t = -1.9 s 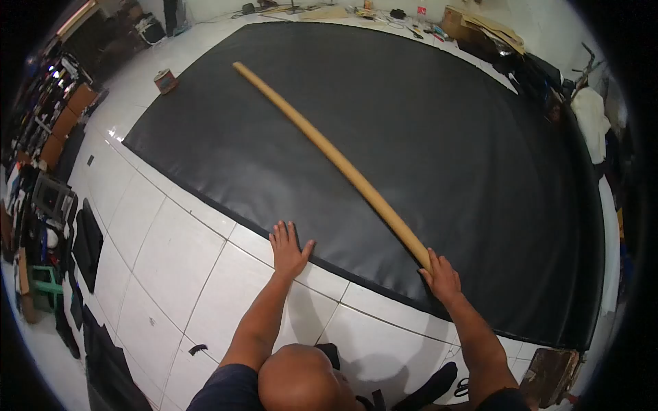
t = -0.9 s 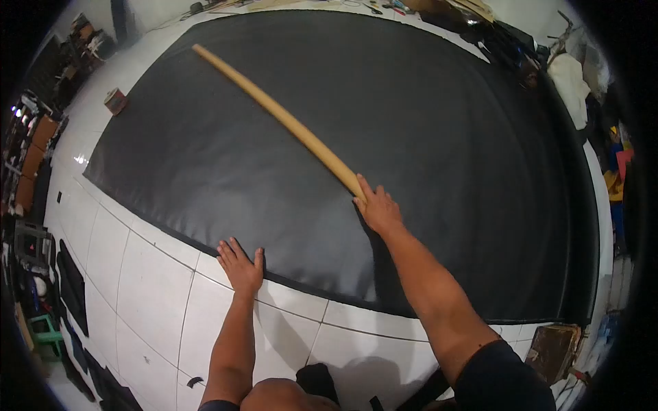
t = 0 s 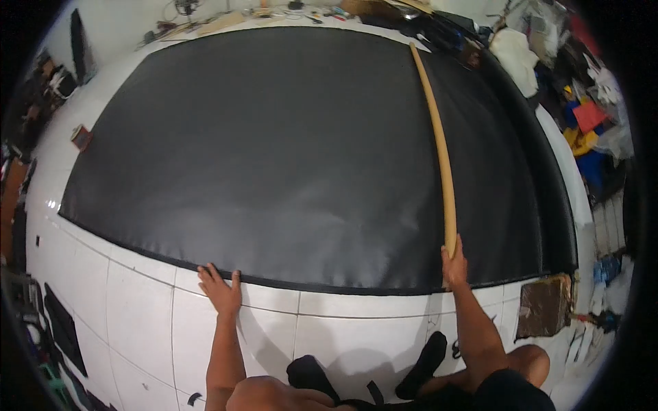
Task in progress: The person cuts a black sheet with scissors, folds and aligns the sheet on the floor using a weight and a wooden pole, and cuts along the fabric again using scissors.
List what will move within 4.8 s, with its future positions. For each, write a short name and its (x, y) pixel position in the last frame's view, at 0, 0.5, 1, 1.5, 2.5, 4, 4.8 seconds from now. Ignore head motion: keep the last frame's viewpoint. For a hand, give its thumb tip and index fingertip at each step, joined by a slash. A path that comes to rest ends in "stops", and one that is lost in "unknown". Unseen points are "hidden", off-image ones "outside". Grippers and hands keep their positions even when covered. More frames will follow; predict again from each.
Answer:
long tan pole (cardboard tube): (440, 142) (242, 178) (190, 302) (187, 312) (185, 304) stops
large black-handled scissors: (459, 347) (459, 347) (459, 347) (459, 347) (459, 347) (487, 328) (448, 327)
left hand: (233, 272)/(205, 265) (231, 275)/(208, 266) (233, 307)/(200, 307) (189, 299)/(172, 279) (408, 270)/(401, 246) (418, 300)/(422, 290) (425, 297)/(429, 288)
right hand: (445, 250)/(461, 235) (342, 278)/(342, 249) (314, 352)/(297, 328) (482, 269)/(484, 250) (420, 304)/(430, 282) (466, 335)/(466, 336) (441, 343)/(440, 348)

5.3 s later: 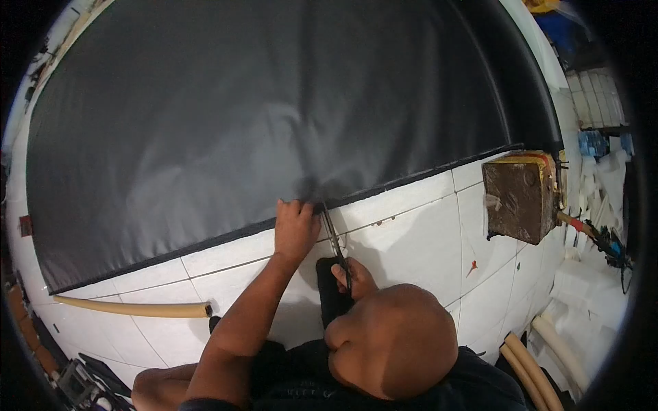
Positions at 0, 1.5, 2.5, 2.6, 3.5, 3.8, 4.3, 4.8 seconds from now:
large black-handled scissors: (337, 249) (321, 211) (307, 159) (308, 157) (276, 62) (272, 53) (262, 20) (261, 8)
black leather-like sheet on a roll: (319, 103) (331, 90) (372, 80) stops
left hand: (316, 218)/(312, 205) (313, 220)/(313, 213) (306, 242)/(305, 215) (306, 242)/(305, 213) (308, 245)/(306, 213) (308, 244)/(305, 213) (308, 245)/(308, 218) (267, 73)/(246, 55)
right hand: (333, 270)/(343, 276) (317, 235)/(327, 244) (300, 180)/(309, 198) (301, 178)/(312, 195) (268, 69)/(278, 92) (262, 61)/(276, 80) (252, 23)/(262, 40) (252, 13)/(259, 29)

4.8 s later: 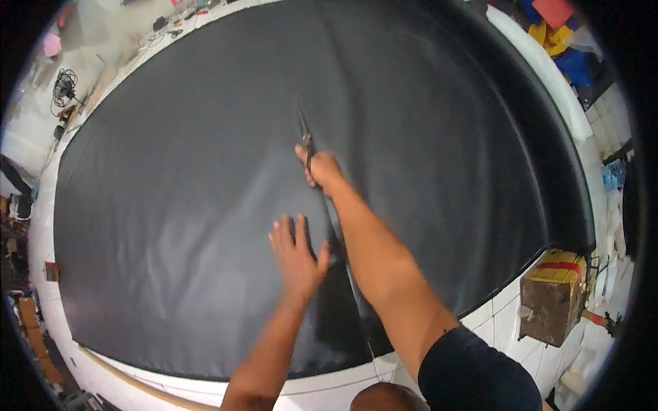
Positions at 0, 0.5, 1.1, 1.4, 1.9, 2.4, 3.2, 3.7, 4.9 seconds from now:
large black-handled scissors: (307, 140) (294, 95) (279, 44) (275, 31) (274, 24) (266, 15) outside outside outside
left hand: (324, 243)/(299, 218) (330, 218)/(298, 189) (331, 221)/(299, 194) (331, 220)/(300, 196) (319, 194)/(291, 178) (260, 71)/(246, 67) stops
right hand: (297, 146)/(307, 167) (299, 148)/(310, 166) (288, 105)/(299, 122) (282, 88)/(293, 104) (275, 65)/(283, 81) (274, 67)/(284, 79) (267, 39)/(274, 49) (261, 24)/(269, 33) (263, 17)/(267, 26)

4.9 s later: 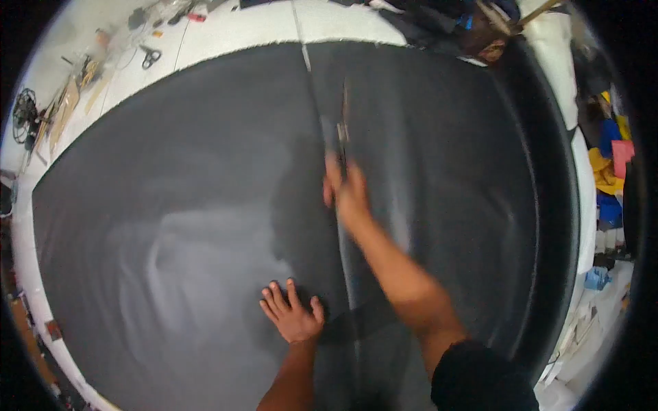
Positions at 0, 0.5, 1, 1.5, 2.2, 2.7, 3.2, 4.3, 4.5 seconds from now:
large black-handled scissors: (342, 136) (431, 366) outside outside outside outside outside hidden hidden
black leather-like sheet on a roll: (442, 216) (442, 216) (442, 216) (442, 216) (442, 216) (444, 393) hidden hidden hidden
left hand: (312, 299)/(288, 282) (320, 305)/(291, 290) outside outside outside outside unknown
right hand: (326, 161)/(329, 180) (408, 372)/(429, 365) (411, 386)/(428, 375) outside outside outside unknown

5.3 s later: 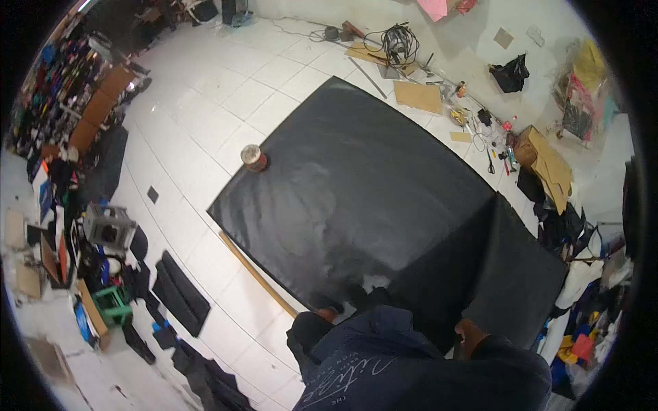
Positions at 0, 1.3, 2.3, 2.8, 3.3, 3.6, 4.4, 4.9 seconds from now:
black leather-like sheet on a roll: (499, 277) (317, 74) (210, 60) (236, 119) (255, 137) (263, 133) (285, 166) (287, 181)
round rusty red can weight: (254, 158) (254, 158) (254, 158) (254, 158) (254, 158) (254, 158) (248, 151) (238, 139)
left hand: (274, 396)/(276, 397) (184, 104)/(185, 106) (226, 60)/(227, 60) (281, 95)/(282, 95) (293, 109)/(290, 116) (303, 117)/(304, 118) (292, 124)/(292, 127) (292, 125)/(294, 127)
right hand: (457, 330)/(459, 329) (280, 181)/(285, 186) (197, 128)/(197, 131) (215, 171)/(215, 173) (222, 190)/(222, 191) (228, 175)/(228, 178) (243, 140)/(242, 143) (234, 130)/(238, 136)

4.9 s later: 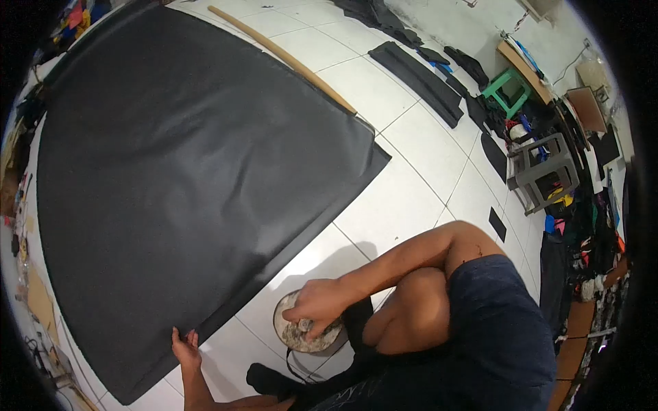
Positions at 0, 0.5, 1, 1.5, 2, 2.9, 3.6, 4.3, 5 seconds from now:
black leather-like sheet on a roll: (190, 175) (203, 152) (221, 145) (226, 151) (228, 154) (226, 174) (174, 218) (129, 263) (106, 215)
left hand: (172, 328)/(179, 328) (167, 330)/(174, 331) (173, 342)/(173, 341) (177, 344)/(179, 341) (174, 345)/(178, 345) (175, 347)/(181, 350) (179, 343)/(182, 349) (156, 370)/(163, 375) (156, 369)/(153, 378)
right hand: (309, 338)/(295, 317) (366, 156)/(375, 164) (376, 159)/(386, 159) (382, 156)/(387, 159) (383, 154)/(387, 157) (382, 154)/(388, 157) (313, 238)/(308, 221) (312, 246)/(305, 226) (313, 245)/(306, 232)

